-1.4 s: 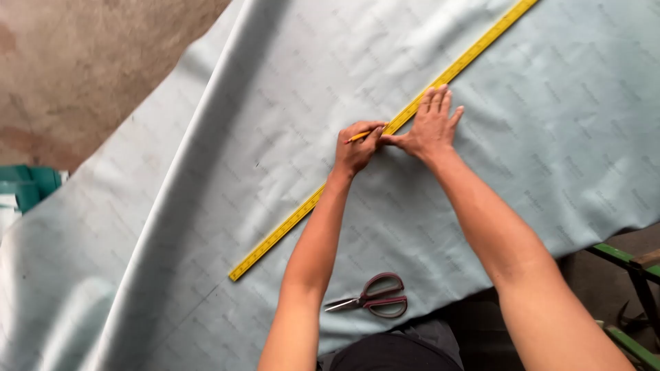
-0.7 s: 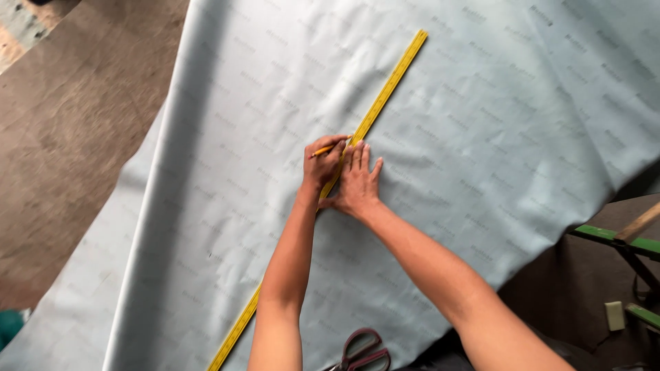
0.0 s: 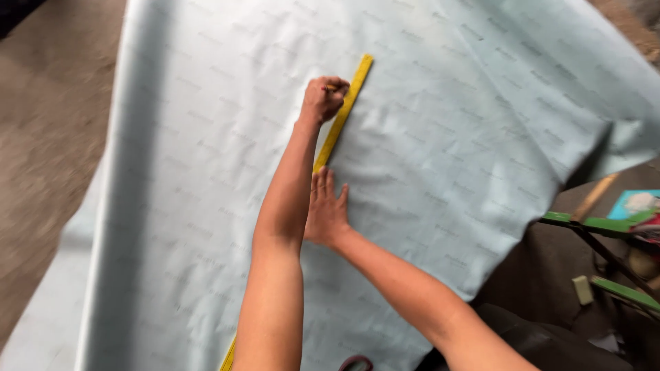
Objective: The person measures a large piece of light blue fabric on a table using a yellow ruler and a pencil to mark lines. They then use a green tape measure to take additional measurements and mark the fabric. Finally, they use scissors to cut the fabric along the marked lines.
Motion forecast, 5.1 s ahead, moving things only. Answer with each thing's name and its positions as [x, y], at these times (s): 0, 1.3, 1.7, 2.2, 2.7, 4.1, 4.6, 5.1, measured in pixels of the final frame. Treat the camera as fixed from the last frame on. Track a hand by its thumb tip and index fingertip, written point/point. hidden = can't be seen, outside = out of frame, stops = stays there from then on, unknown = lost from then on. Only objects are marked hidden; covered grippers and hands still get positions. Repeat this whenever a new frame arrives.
long yellow ruler: [324, 155] [338, 264] [328, 250] [373, 292] [333, 330] outside [489, 303] [457, 211]
orange pencil: [332, 89] outside outside outside outside hidden outside outside
scissors with dark maroon handles: [355, 365] [355, 365] outside outside outside hidden outside [318, 355]
large light blue fabric: [330, 185] [330, 185] [330, 185] [261, 275] [266, 272] hidden [330, 183] [330, 183]
left hand: [348, 89]/[350, 86] outside outside outside outside unknown
right hand: [302, 231]/[314, 176] [356, 294]/[371, 269] [412, 320]/[419, 319] outside outside outside [493, 315]/[479, 303] [461, 224]/[446, 216]

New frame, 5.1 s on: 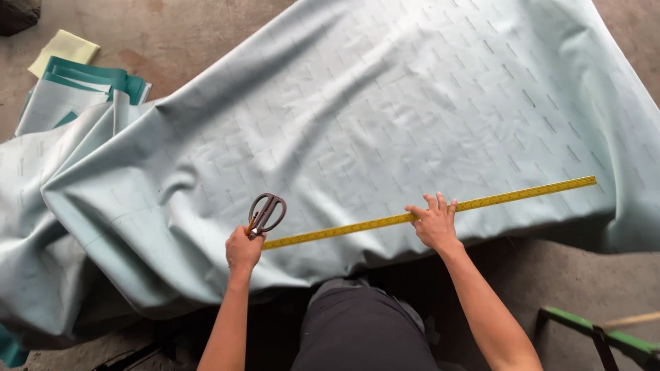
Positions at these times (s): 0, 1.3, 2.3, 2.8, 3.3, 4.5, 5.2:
long yellow ruler: [418, 215] [414, 94] [388, 101] [383, 105] [393, 96] [407, 98] [411, 99]
orange pencil: [251, 228] [325, 133] stops
scissors with dark maroon handles: [263, 218] [286, 190] stops
left hand: [265, 235]/[254, 236] [328, 128]/[323, 127] [317, 133]/[318, 124] [323, 129]/[321, 124] [321, 128]/[322, 123] [323, 124]/[322, 122] [325, 128]/[323, 127]
right hand: [413, 222]/[407, 210] [439, 71]/[463, 54] unknown

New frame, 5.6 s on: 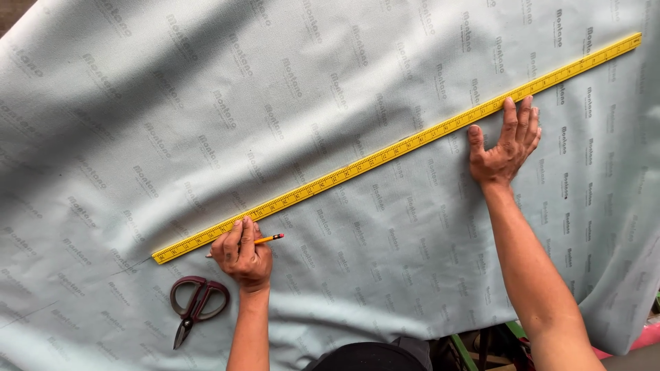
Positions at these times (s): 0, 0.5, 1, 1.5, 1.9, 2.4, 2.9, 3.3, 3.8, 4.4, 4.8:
long yellow ruler: [402, 147] [410, 137] [429, 127] [429, 127] [429, 127] [429, 127] [408, 228] [307, 270] outside outside outside
orange pencil: [256, 242] [256, 240] [301, 179] [469, 93] [630, 26] [386, 261] outside outside hidden hidden hidden
scissors with dark maroon handles: [195, 307] [195, 307] [195, 307] [195, 307] [195, 307] [195, 307] [195, 307] [195, 307] [195, 307] [209, 311] [200, 335]
left hand: [252, 222]/[249, 219] [251, 223]/[246, 217] [311, 170]/[318, 170] [487, 91]/[485, 98] [650, 29]/[637, 34] [439, 123]/[416, 135] outside outside outside outside outside
right hand: [471, 127]/[507, 100] [448, 129]/[503, 103] [452, 126]/[507, 99] [441, 129]/[495, 100] [452, 130]/[482, 100] [432, 127]/[489, 100] [433, 240]/[452, 229] [404, 326]/[410, 315] outside [211, 327]/[192, 303] [204, 351]/[203, 321]

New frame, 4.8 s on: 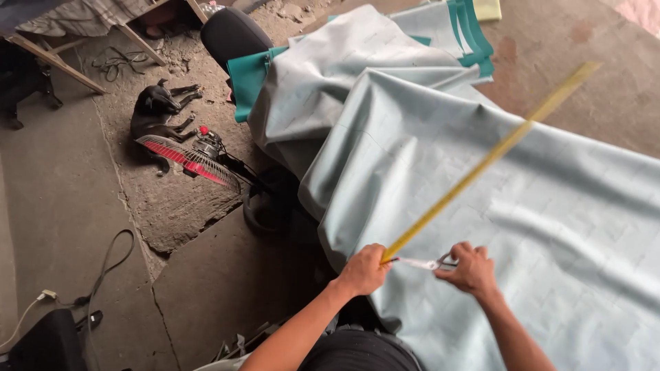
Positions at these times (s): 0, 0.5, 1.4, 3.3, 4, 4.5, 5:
long yellow ruler: [480, 170] [437, 157] [270, 85] [478, 60] [437, 88] [411, 117] [396, 122]
scissors with dark maroon handles: [437, 264] [358, 223] [282, 103] [434, 127] [389, 155] stops
large light blue fabric: [480, 206] [480, 206] [452, 189] [605, 241] [570, 220] stops
left hand: [390, 261]/[386, 254] [344, 220]/[347, 218] [284, 107]/[267, 109] [421, 120]/[403, 117] [383, 142]/[382, 144] [359, 160]/[359, 150] [380, 161]/[383, 156]
right hand: [431, 271]/[455, 262] [353, 218]/[370, 214] [414, 170]/[413, 180] [510, 304]/[553, 296] [412, 273]/[428, 262] unknown

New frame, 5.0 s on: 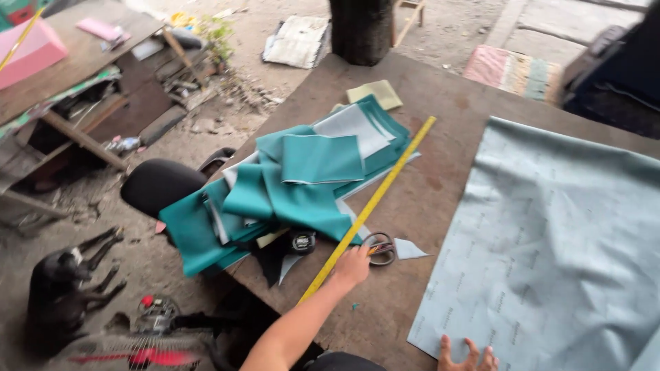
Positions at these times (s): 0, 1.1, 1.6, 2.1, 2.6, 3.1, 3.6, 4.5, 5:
orange pencil: [373, 249] [351, 269] stops
large light blue fabric: [547, 253] [547, 253] [547, 253] [547, 253] [547, 253] [547, 253] [547, 253] [547, 253] outside
black tape measure with green tape: [303, 242] [303, 242] [306, 234] [318, 251] [409, 362] outside outside outside outside
left hand: [368, 257]/[367, 250] [298, 244]/[293, 246] [318, 241]/[303, 222] [324, 251]/[315, 246] [414, 367]/[414, 345] outside outside [409, 312]/[398, 306] [396, 313]/[383, 306]
right hand: [445, 334]/[466, 342] [441, 330]/[473, 325] unknown

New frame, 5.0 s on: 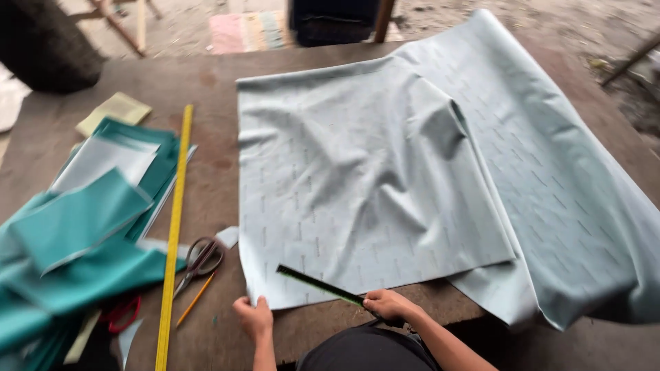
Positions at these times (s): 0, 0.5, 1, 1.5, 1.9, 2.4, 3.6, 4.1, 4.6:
large light blue fabric: [423, 185] [415, 182] [364, 195] [342, 202] [330, 211] [322, 225] stops
black tape measure with green tape: [386, 312] [364, 296] [356, 297] [356, 289] [356, 288] [357, 288] [392, 284] [389, 277] [392, 278]
left hand: [260, 298]/[248, 301] [259, 290]/[252, 289] [259, 296]/[260, 300] [249, 296]/[252, 301] [253, 299]/[256, 304] [251, 301]/[254, 305] [219, 302]/[219, 304] stops
right hand: [364, 301]/[369, 311] [339, 287]/[341, 291] [329, 294]/[335, 296] [329, 292]/[336, 293] [330, 293]/[336, 294] [331, 293]/[337, 293] [367, 282]/[389, 279] [361, 284]/[389, 272] [365, 282]/[383, 270]

